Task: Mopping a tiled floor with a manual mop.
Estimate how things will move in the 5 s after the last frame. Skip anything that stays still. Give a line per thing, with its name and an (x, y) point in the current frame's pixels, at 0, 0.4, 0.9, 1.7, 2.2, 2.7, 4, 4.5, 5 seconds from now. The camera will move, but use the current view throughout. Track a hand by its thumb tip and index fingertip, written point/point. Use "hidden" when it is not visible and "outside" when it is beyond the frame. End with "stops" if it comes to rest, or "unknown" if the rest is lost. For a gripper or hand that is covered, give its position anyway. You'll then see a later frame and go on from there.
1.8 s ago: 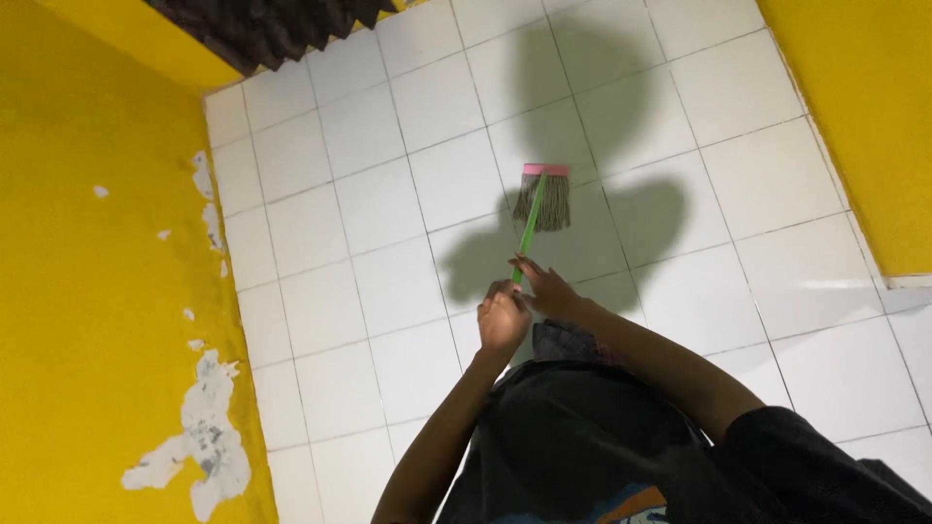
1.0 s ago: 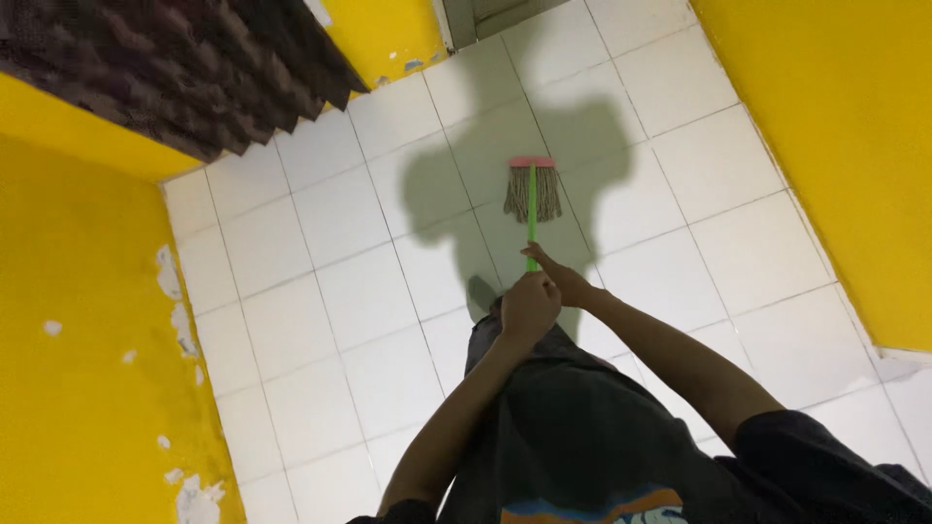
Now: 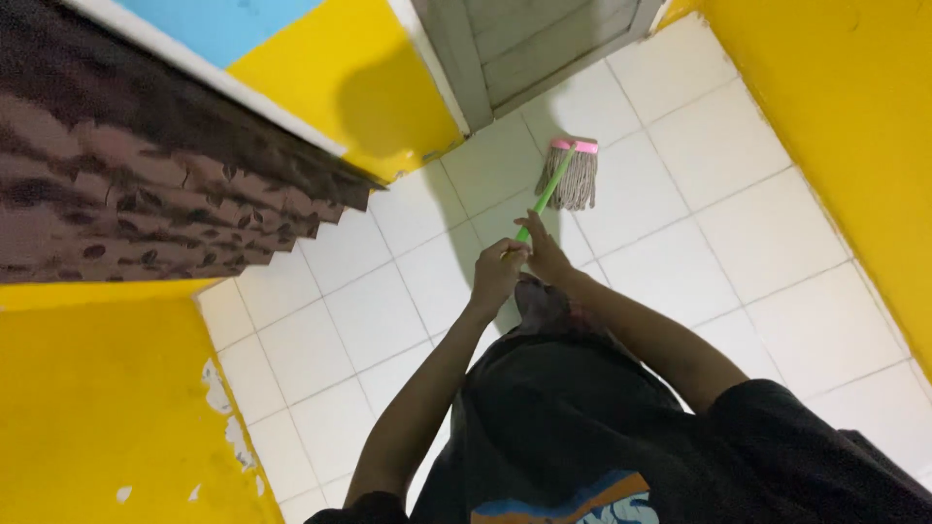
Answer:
string mop with green handle and pink head: (559, 175) (549, 106) (541, 59) (511, 105) (373, 181) (243, 291) (572, 182) (443, 284) (312, 429)
left hand: (525, 251)/(530, 253) (490, 208)/(508, 197) (432, 166)/(435, 162) (460, 158)/(454, 141) (330, 232)/(339, 250) (280, 303)/(283, 321) (544, 278)/(537, 286) (425, 372)/(416, 391) (369, 467)/(377, 479)
right hand: (519, 253)/(517, 220) (501, 200)/(501, 181) (473, 131)/(499, 143) (483, 168)/(478, 154) (368, 248)/(350, 220) (301, 330)/(304, 323) (540, 256)/(546, 255) (439, 337)/(443, 329) (363, 441)/(373, 440)

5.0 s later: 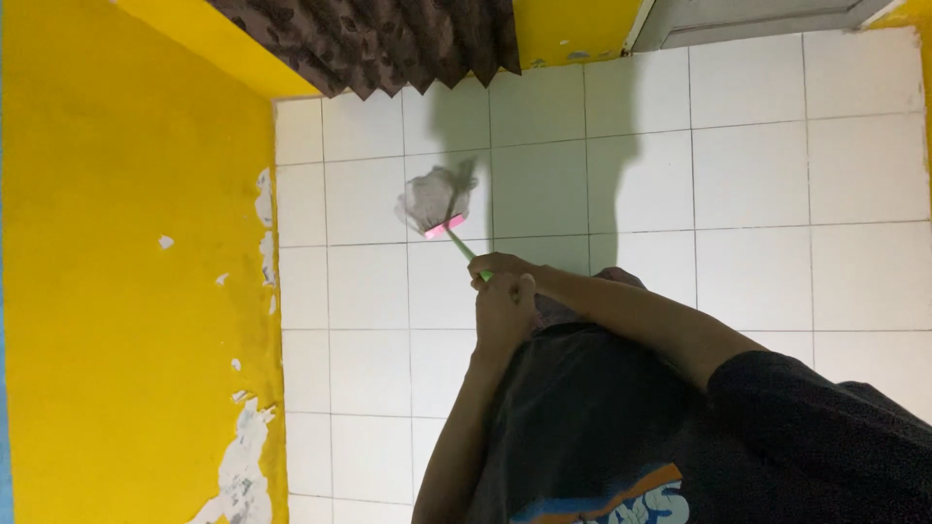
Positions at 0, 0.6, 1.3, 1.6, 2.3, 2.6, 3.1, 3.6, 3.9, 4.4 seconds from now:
string mop with green handle and pink head: (450, 234) (615, 253) (855, 301) (766, 341) (453, 402) (466, 425) (664, 464) (838, 514) outside outside
left hand: (526, 279)/(523, 296) (681, 332)/(667, 332) (807, 382)/(776, 388) (733, 380)/(699, 399) (514, 470)/(518, 473) (516, 477)/(513, 491) outside outside outside outside
right hand: (472, 276)/(482, 280) (599, 294)/(608, 295) (743, 326)/(752, 330) (673, 343)/(681, 344) (480, 426)/(484, 420) (501, 440)/(503, 432) (622, 468)/(624, 459) (721, 502)/(729, 498) (698, 513)/(706, 510) outside

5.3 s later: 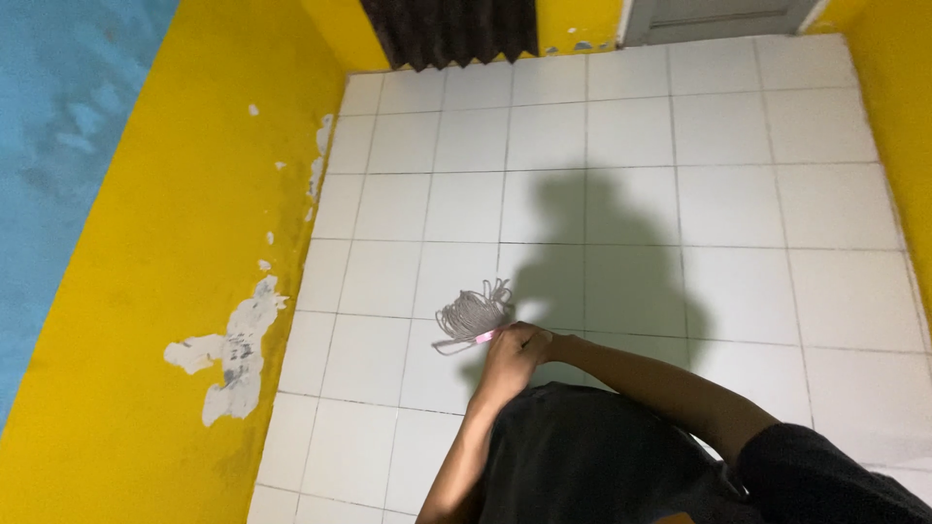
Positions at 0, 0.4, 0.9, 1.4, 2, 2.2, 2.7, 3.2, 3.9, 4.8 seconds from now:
string mop with green handle and pink head: (486, 333) (636, 344) (791, 390) (708, 447) (429, 493) outside outside outside outside outside
left hand: (543, 336)/(544, 339) (674, 381)/(671, 400) (718, 430)/(701, 453) (635, 474)/(612, 487) outside outside outside outside outside outside
right hand: (535, 346)/(544, 341) (617, 384)/(625, 381) (685, 421)/(692, 410) (616, 450)/(619, 438) outside outside outside outside outside outside

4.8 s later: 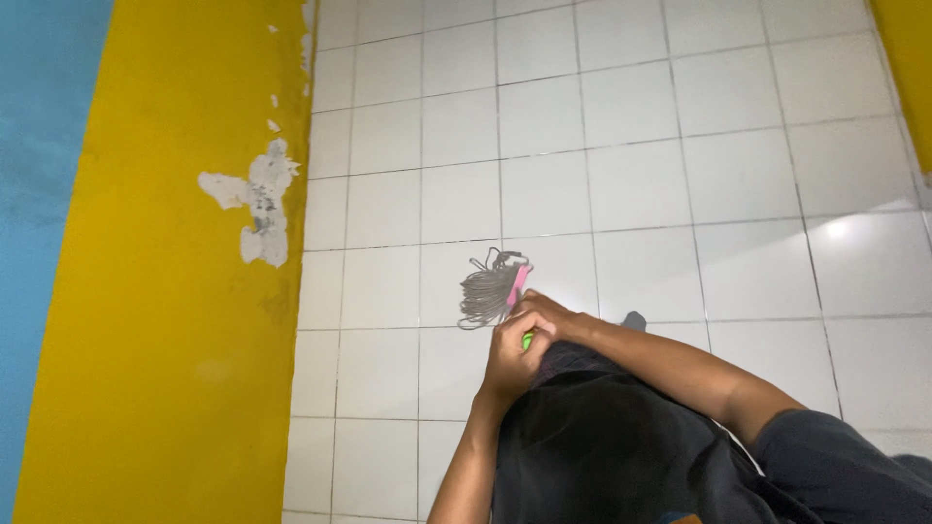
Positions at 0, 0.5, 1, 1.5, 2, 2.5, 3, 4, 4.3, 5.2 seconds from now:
string mop with green handle and pink head: (514, 290) (667, 276) (655, 308) (504, 378) (611, 407) (808, 455) outside outside outside outside
left hand: (541, 328)/(544, 329) (667, 330)/(646, 339) (549, 283)/(564, 322) (541, 421)/(532, 438) (709, 506)/(687, 515) (743, 501)/outside outside outside outside outside
right hand: (515, 334)/(525, 333) (625, 316)/(630, 320) (590, 330)/(581, 320) (510, 420)/(502, 416) (621, 454)/(627, 448) (712, 475)/(716, 464) outside outside outside outside

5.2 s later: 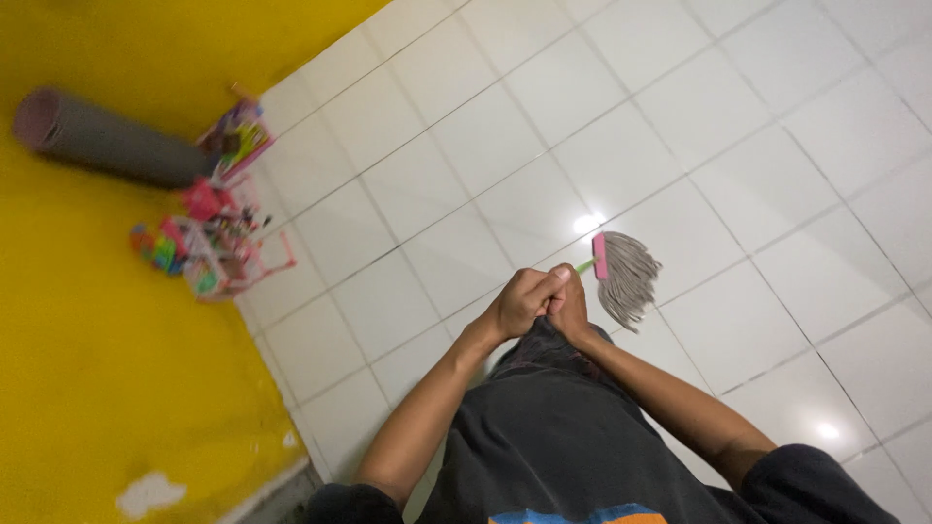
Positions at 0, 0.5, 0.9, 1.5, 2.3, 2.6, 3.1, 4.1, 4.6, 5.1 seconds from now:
string mop with green handle and pink head: (599, 259) (400, 348) (342, 475) (550, 405) (515, 517) outside outside (567, 336) (605, 223) (639, 85)
left hand: (563, 271)/(553, 311) (384, 453)/(411, 473) outside (567, 516)/(558, 515) outside outside outside (553, 452)/(555, 450) (573, 329)/(575, 325) (597, 166)/(599, 175)
right hand: (544, 284)/(551, 282) (409, 407)/(417, 396) (387, 470)/(396, 458) (545, 441)/(543, 423) outside outside outside (545, 406)/(538, 378) (571, 307)/(567, 272) (590, 172)/(590, 144)

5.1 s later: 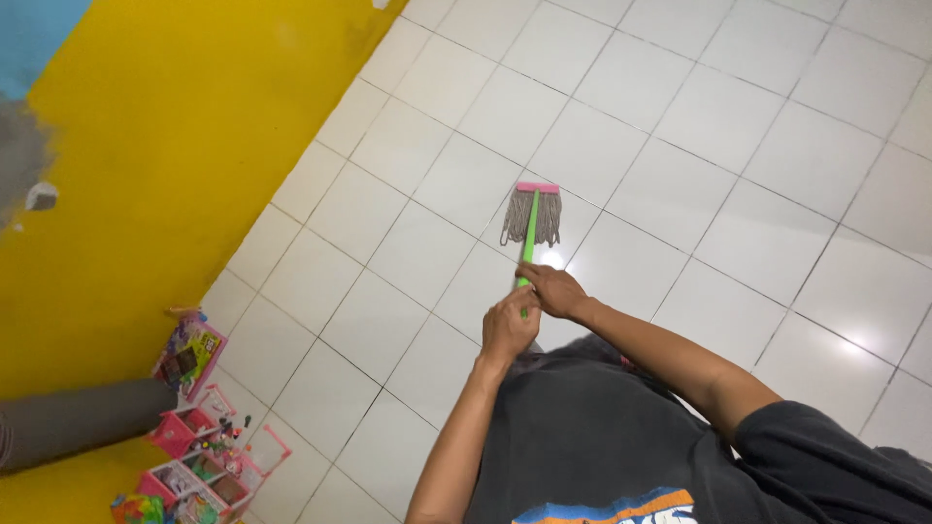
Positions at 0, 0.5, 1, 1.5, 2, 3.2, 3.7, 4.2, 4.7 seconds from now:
string mop with green handle and pink head: (533, 221) (543, 112) outside outside outside outside outside outside outside
left hand: (533, 309)/(539, 313) (540, 174)/(551, 177) (557, 54)/(564, 48) outside outside outside outside outside outside
right hand: (530, 299)/(518, 275) (539, 183)/(529, 159) (545, 78)/(544, 66) outside outside outside outside outside outside

